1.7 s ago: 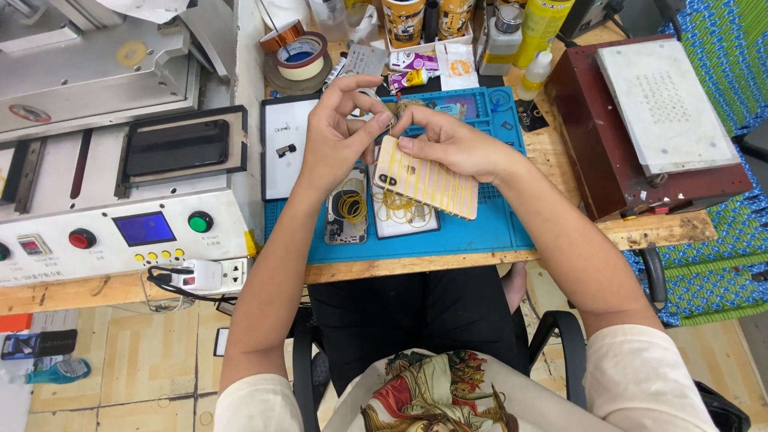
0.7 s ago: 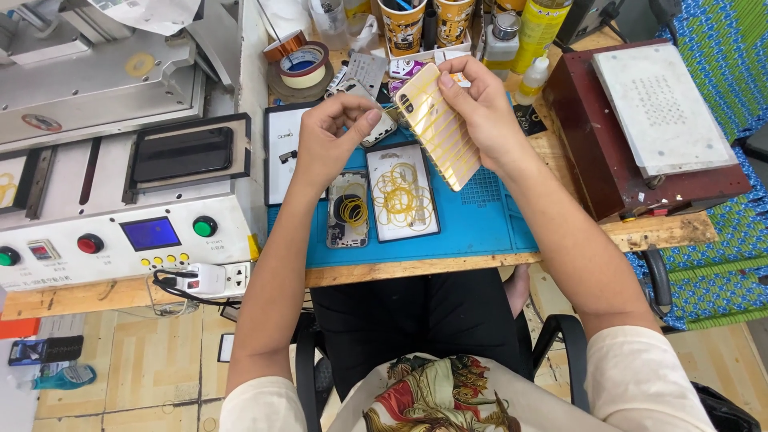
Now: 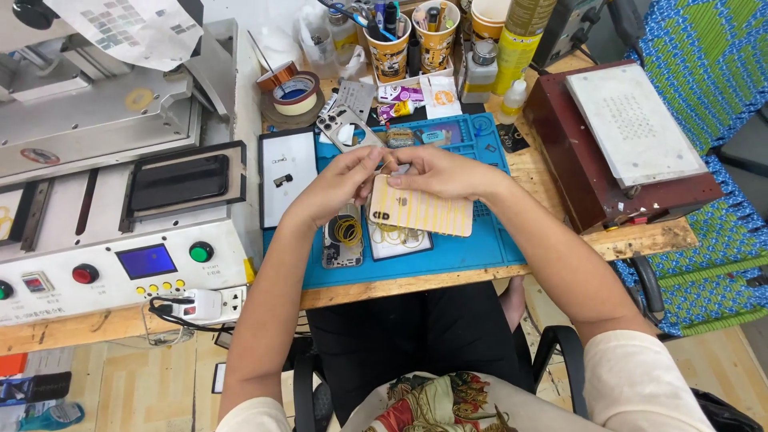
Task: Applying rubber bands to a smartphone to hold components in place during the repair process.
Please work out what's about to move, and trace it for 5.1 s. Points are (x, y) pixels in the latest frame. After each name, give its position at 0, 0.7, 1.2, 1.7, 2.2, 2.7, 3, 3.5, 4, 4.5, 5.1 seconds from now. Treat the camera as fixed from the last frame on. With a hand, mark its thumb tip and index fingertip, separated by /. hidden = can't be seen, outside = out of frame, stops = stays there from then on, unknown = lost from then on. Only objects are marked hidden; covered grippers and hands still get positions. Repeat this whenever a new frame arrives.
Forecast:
gold smartphone wrapped in rubber bands: (421, 206) (416, 160) (417, 158) (416, 158) (417, 157) (418, 155) (414, 158) (456, 202) (448, 248) (429, 134) (401, 198)
yellow rubber band: (386, 160) (381, 135) (383, 131) (385, 130) (386, 129) (388, 127) hidden hidden hidden hidden hidden
yellow rubber band: hidden hidden hidden hidden hidden hidden hidden hidden hidden (387, 187) (371, 152)
left hand: (378, 147)/(394, 166) (377, 145)/(377, 144) (373, 148)/(373, 135) (371, 148)/(374, 130) (368, 146)/(373, 130) (370, 148)/(372, 130) (376, 145)/(365, 111) (380, 211)/(382, 200) (390, 222)/(388, 222) (401, 193)/(401, 192) (364, 151)/(366, 142)
right hand: (386, 178)/(389, 180) (413, 119)/(407, 112) (413, 117)/(412, 117) (411, 118)/(411, 118) (412, 119)/(408, 115) (414, 117)/(404, 101) (410, 119)/(401, 106) (464, 182)/(457, 171) (458, 228)/(449, 212) (426, 116)/(422, 122) (394, 189)/(386, 175)

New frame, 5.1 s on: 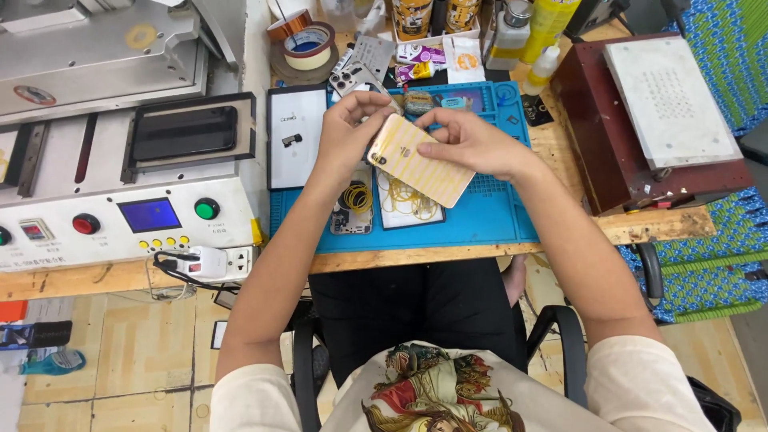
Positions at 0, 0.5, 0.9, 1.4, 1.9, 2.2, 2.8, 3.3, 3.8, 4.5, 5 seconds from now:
gold smartphone wrapped in rubber bands: (421, 161) (522, 76) (490, 73) (488, 81) (461, 91) (477, 78) (424, 170) (427, 169) (446, 109) (439, 113) (438, 115)
yellow rubber band: (391, 110) hidden hidden hidden (366, 86) (360, 85) (403, 117) (405, 114) (403, 90) stops
left hand: (384, 109)/(386, 98) (388, 120)/(398, 114) (393, 131)/(391, 129) (385, 117)/(381, 107) (365, 93)/(370, 75) (362, 87)/(362, 77) (402, 117)/(396, 98) (401, 115)/(395, 97) (389, 106)/(391, 83) stops
right hand: (415, 151)/(407, 136) (540, 51)/(527, 24) (508, 47)/(499, 34) (499, 51)/(489, 39) (474, 69)/(469, 60) (500, 54)/(490, 43) (418, 151)/(402, 112) (421, 149)/(407, 141) (461, 85)/(454, 61) (453, 95)/(446, 64) (451, 94)/(445, 64)

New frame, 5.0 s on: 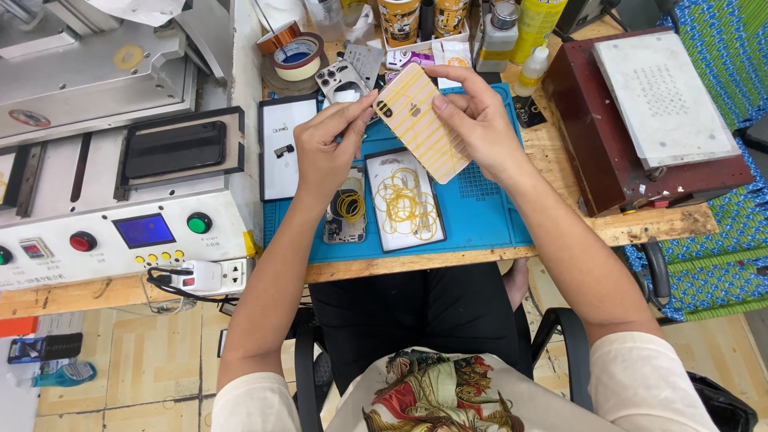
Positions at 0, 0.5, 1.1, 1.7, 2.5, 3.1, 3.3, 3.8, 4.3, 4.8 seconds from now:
yellow rubber band: (382, 97) (382, 97) (379, 98) (377, 98) (377, 98) (377, 97) (376, 96) (379, 107) (384, 113) (385, 115)
left hand: (368, 115)/(375, 94) (373, 118)/(373, 96) (372, 118)/(370, 96) (368, 117)/(368, 96) (370, 118)/(369, 91) (364, 113)/(369, 92) (363, 112)/(368, 93) (370, 116)/(360, 100) (375, 122)/(378, 115) (377, 123)/(380, 117)
right hand: (434, 101)/(427, 71) (433, 101)/(430, 74) (431, 102)/(428, 73) (433, 96)/(429, 73) (431, 100)/(430, 77) (430, 101)/(425, 72) (431, 95)/(424, 66) (435, 93)/(440, 70) (435, 95)/(439, 79) (436, 96)/(442, 80)

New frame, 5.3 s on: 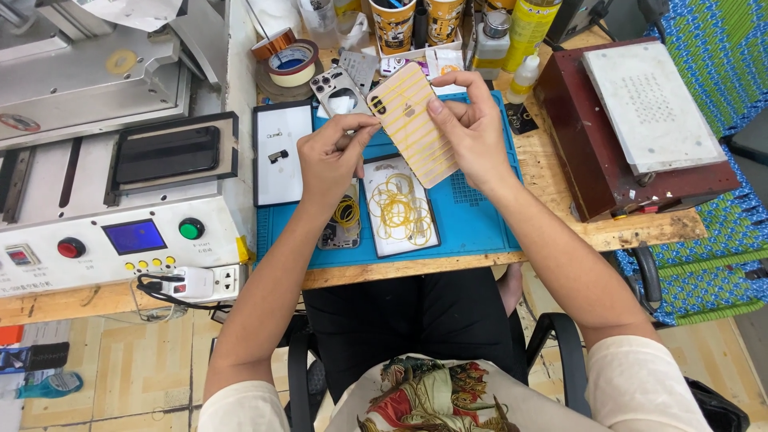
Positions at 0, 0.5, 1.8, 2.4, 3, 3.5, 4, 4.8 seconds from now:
gold smartphone wrapped in rubber bands: (415, 124) (413, 123) (412, 121) (410, 124) (409, 124) (412, 121) (410, 124) (511, 74)
left hand: (372, 129)/(375, 124) (378, 132)/(381, 118) (369, 127)/(360, 93) (365, 123)/(359, 93) (365, 123)/(358, 94) (370, 129)/(360, 91) (368, 127)/(358, 91) (309, 91)/(312, 77)
right hand: (431, 103)/(437, 88) (431, 103)/(442, 99) (432, 106)/(440, 100) (428, 107)/(433, 91) (428, 106)/(431, 89) (430, 102)/(442, 89) (429, 105)/(439, 102) (539, 45)/(545, 47)

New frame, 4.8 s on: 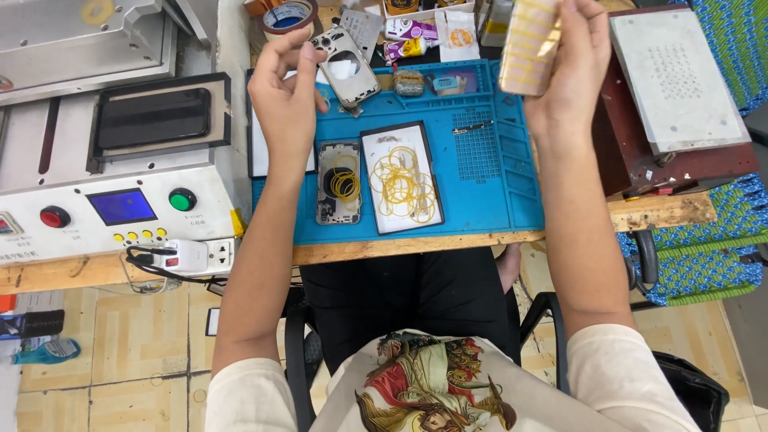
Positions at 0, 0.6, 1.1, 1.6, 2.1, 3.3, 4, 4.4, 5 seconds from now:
gold smartphone wrapped in rubber bands: (530, 38) (460, 50) (414, 96) (432, 74) (422, 84) (416, 88) stops
left hand: (307, 50)/(310, 34) (431, 158)/(445, 150) (331, 62)/(317, 46) (386, 96)/(363, 44) (378, 96)/(365, 55) (380, 91)/(369, 46) (383, 99)/(370, 46) (391, 115)/(369, 49) (386, 108)/(367, 55)
right hand: (565, 5)/(570, 9) (482, 37)/(482, 20) (433, 81)/(431, 60) (456, 59)/(456, 38) (443, 67)/(444, 47) (436, 75)/(431, 50) (433, 76)/(431, 50) (438, 71)/(448, 65) (439, 73)/(439, 60)

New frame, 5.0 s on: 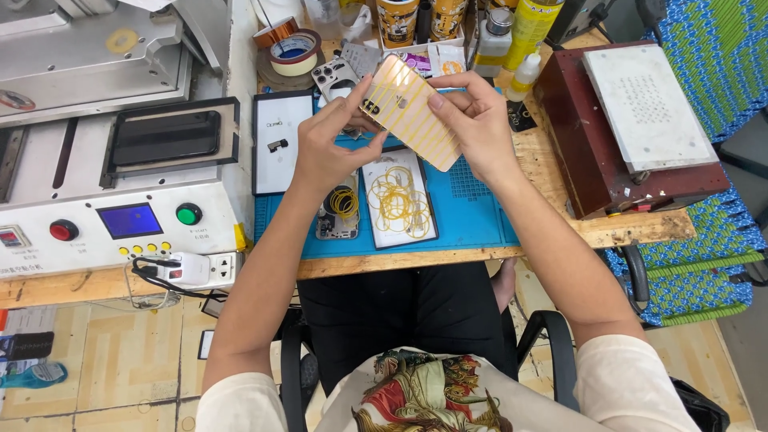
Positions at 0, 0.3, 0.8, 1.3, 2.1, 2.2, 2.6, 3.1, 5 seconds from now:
gold smartphone wrapped in rubber bands: (412, 113) (411, 113) (412, 113) (421, 123) (446, 311) (446, 306) (436, 296) (508, 342) (584, 328)
left hand: (384, 129)/(368, 82) (384, 129)/(367, 81) (383, 130)/(369, 81) (384, 138)/(372, 90) (413, 328)/(378, 276) (413, 328)/(378, 282) (401, 310)/(372, 281) (340, 353)/(334, 333) (287, 371)/(277, 365)
right hand: (432, 98)/(432, 88) (431, 99)/(431, 87) (431, 99)/(430, 84) (435, 107)/(429, 85) (471, 315)/(476, 282) (473, 310)/(476, 279) (462, 301)/(467, 275) (528, 348)/(521, 345) (580, 347)/(589, 348)

